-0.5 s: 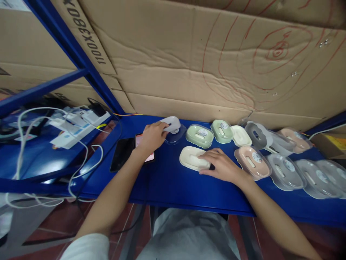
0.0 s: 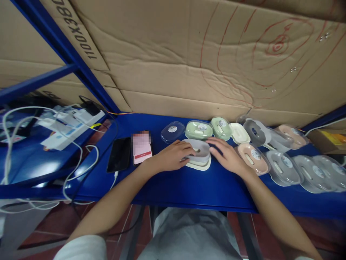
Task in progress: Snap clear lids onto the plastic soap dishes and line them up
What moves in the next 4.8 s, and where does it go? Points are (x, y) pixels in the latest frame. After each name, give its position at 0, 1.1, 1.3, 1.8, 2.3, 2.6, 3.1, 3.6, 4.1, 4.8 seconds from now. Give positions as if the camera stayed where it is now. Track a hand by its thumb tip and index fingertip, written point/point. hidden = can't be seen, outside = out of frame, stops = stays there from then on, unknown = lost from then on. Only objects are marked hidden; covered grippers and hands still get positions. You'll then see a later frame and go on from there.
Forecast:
grey slotted soap dish: (197, 150) (196, 151) (193, 152) (195, 151) (190, 150) (192, 151) (191, 151) (194, 150) (172, 129) (159, 130)
clear lid with sticker: (173, 131) (173, 131) (173, 131) (173, 131) (173, 131) (175, 129) (191, 146) (194, 146) (172, 126) (159, 127)
green lidded soap dish: (199, 131) (199, 131) (199, 131) (199, 131) (199, 131) (199, 131) (199, 131) (199, 131) (199, 131) (190, 126)
green lidded soap dish: (221, 128) (221, 128) (221, 128) (221, 128) (221, 128) (221, 128) (221, 128) (221, 128) (219, 128) (203, 133)
left hand: (188, 159)/(194, 157) (187, 161)/(195, 154) (187, 163)/(196, 149) (186, 161)/(197, 150) (179, 139)/(180, 127) (174, 137)/(172, 128) (185, 158)/(195, 142) (192, 159)/(197, 140) (173, 136)/(175, 123) (186, 142)/(190, 134)
right hand: (209, 150)/(204, 142) (202, 163)/(195, 154) (201, 164)/(194, 156) (201, 163)/(193, 156) (199, 162)/(191, 156) (201, 160)/(194, 147) (200, 162)/(196, 144) (199, 160)/(194, 146) (212, 142)/(216, 130) (226, 140)/(230, 133)

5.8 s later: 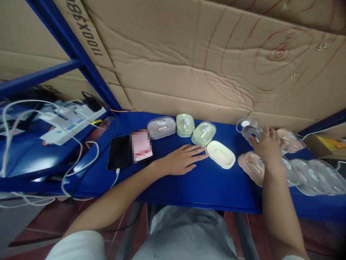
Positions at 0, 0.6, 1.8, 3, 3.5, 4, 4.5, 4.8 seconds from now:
cream soap dish base: (221, 155) (221, 155) (203, 162) hidden hidden hidden hidden hidden
grey slotted soap dish: (252, 135) (219, 149) (203, 153) (201, 152) (199, 152) (198, 151) stops
clear lid with sticker: (247, 126) (247, 126) (247, 126) (244, 132) (221, 138) (206, 141) (194, 146) (192, 148)
left hand: (195, 165)/(210, 156) (195, 163)/(207, 153) (195, 162)/(195, 158) (193, 163)/(194, 160) (192, 162)/(197, 151) (192, 161)/(200, 138) (190, 158)/(196, 137) (191, 157)/(197, 139)
right hand: (251, 134)/(263, 126) (220, 160)/(218, 153) (212, 167)/(207, 156) (230, 135)/(235, 128) (235, 137)/(232, 135) (222, 142)/(221, 138) (210, 154)/(213, 136) (208, 157)/(209, 137)

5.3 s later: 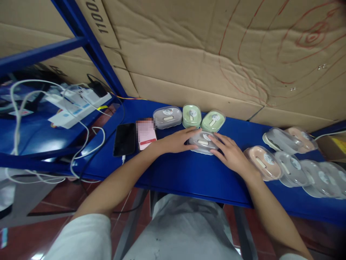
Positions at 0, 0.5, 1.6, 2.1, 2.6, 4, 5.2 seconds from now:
grey slotted soap dish: (168, 118) (168, 118) (168, 118) (171, 112) (176, 116) stops
clear lid with sticker: (168, 116) (168, 116) (168, 116) (171, 109) (176, 113) stops
grey slotted soap dish: (204, 143) (203, 143) (207, 143) (235, 132) (236, 131) (230, 127) (230, 127)
clear lid with sticker: (204, 139) (203, 140) (208, 140) (236, 129) (238, 128) (231, 124) (231, 124)
peach lidded soap dish: (263, 162) (263, 162) (263, 162) (263, 162) (263, 162) (263, 162) (210, 146)
left hand: (197, 148)/(202, 130) (193, 151)/(201, 132) (195, 142)/(198, 128) (177, 123)/(172, 112) (180, 123)/(177, 119) (185, 132)/(189, 118) (200, 153)/(210, 144)
right hand: (212, 151)/(208, 136) (207, 154)/(200, 140) (213, 152)/(205, 141) (238, 139)/(234, 128) (236, 137)/(236, 131) (235, 141)/(239, 129) (213, 158)/(211, 138)

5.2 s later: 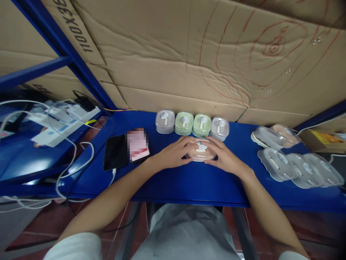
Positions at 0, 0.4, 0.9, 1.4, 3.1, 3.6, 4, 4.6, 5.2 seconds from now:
peach lidded soap dish: (201, 149) (245, 124) (234, 129) stops
grey slotted soap dish: (270, 138) hidden hidden hidden (268, 134) (269, 133) (258, 124) (208, 148) (208, 148)
clear lid with sticker: (271, 135) hidden hidden hidden (268, 131) (269, 130) (257, 120) (185, 156) (180, 147)
left hand: (192, 157)/(200, 147) (192, 152)/(201, 142) (191, 152)/(195, 146) (190, 152)/(193, 149) (189, 154)/(191, 152) (189, 154)/(191, 151) (194, 155)/(201, 143) (189, 162)/(195, 145) (186, 147)/(189, 140)
right hand: (205, 161)/(201, 142) (242, 129)/(253, 121) (249, 130)/(256, 123) unknown

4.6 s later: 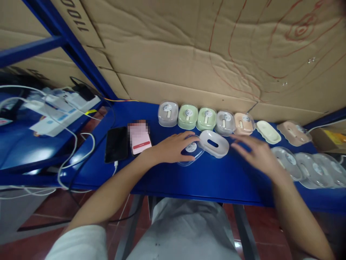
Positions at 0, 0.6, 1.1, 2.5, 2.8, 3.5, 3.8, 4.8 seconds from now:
cream soap dish base: (269, 132) (264, 130) (248, 119) (211, 152) (212, 151) hidden hidden hidden
grey slotted soap dish: (214, 144) (214, 144) (209, 147) (208, 143) (209, 142) (206, 143) (206, 143) (202, 147)
clear lid with sticker: (190, 152) (185, 142) (184, 135) (184, 135) (184, 135) (184, 135) (184, 137) (203, 142)
left hand: (193, 158)/(199, 140) (189, 142)/(192, 134) (195, 156)/(198, 150) (197, 152)/(198, 148) (198, 150)/(199, 146) (194, 150)/(196, 147) (186, 148)/(187, 129) (196, 151)/(202, 142)
right hand: (234, 145)/(228, 134) (255, 130)/(262, 126) (244, 130)/(245, 122) (217, 156)/(211, 139) (215, 155)/(209, 149) (211, 155)/(203, 149) (215, 151)/(208, 143) (211, 150)/(205, 139)

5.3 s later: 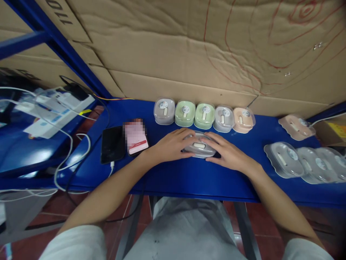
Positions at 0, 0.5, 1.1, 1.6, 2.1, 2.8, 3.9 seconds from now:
clear lid with sticker: (164, 109) (164, 109) (164, 109) (164, 109) (165, 108) (164, 109) (148, 110)
grey slotted soap dish: (200, 146) (197, 147) (200, 143) (202, 146) (269, 110) (262, 125) (263, 122)
clear lid with sticker: (200, 142) (197, 143) (200, 140) (203, 142) (272, 106) (265, 122) (278, 126)
left hand: (194, 154)/(199, 143) (192, 158)/(196, 144) (196, 154)/(192, 142) (195, 154)/(195, 141) (178, 121)/(175, 113) (167, 116)/(162, 108) (183, 125)/(185, 116)
right hand: (208, 159)/(200, 140) (206, 158)/(195, 142) (209, 154)/(202, 138) (207, 159)/(202, 141) (267, 115)/(283, 106) (257, 125)/(266, 119) (238, 129)/(240, 118)

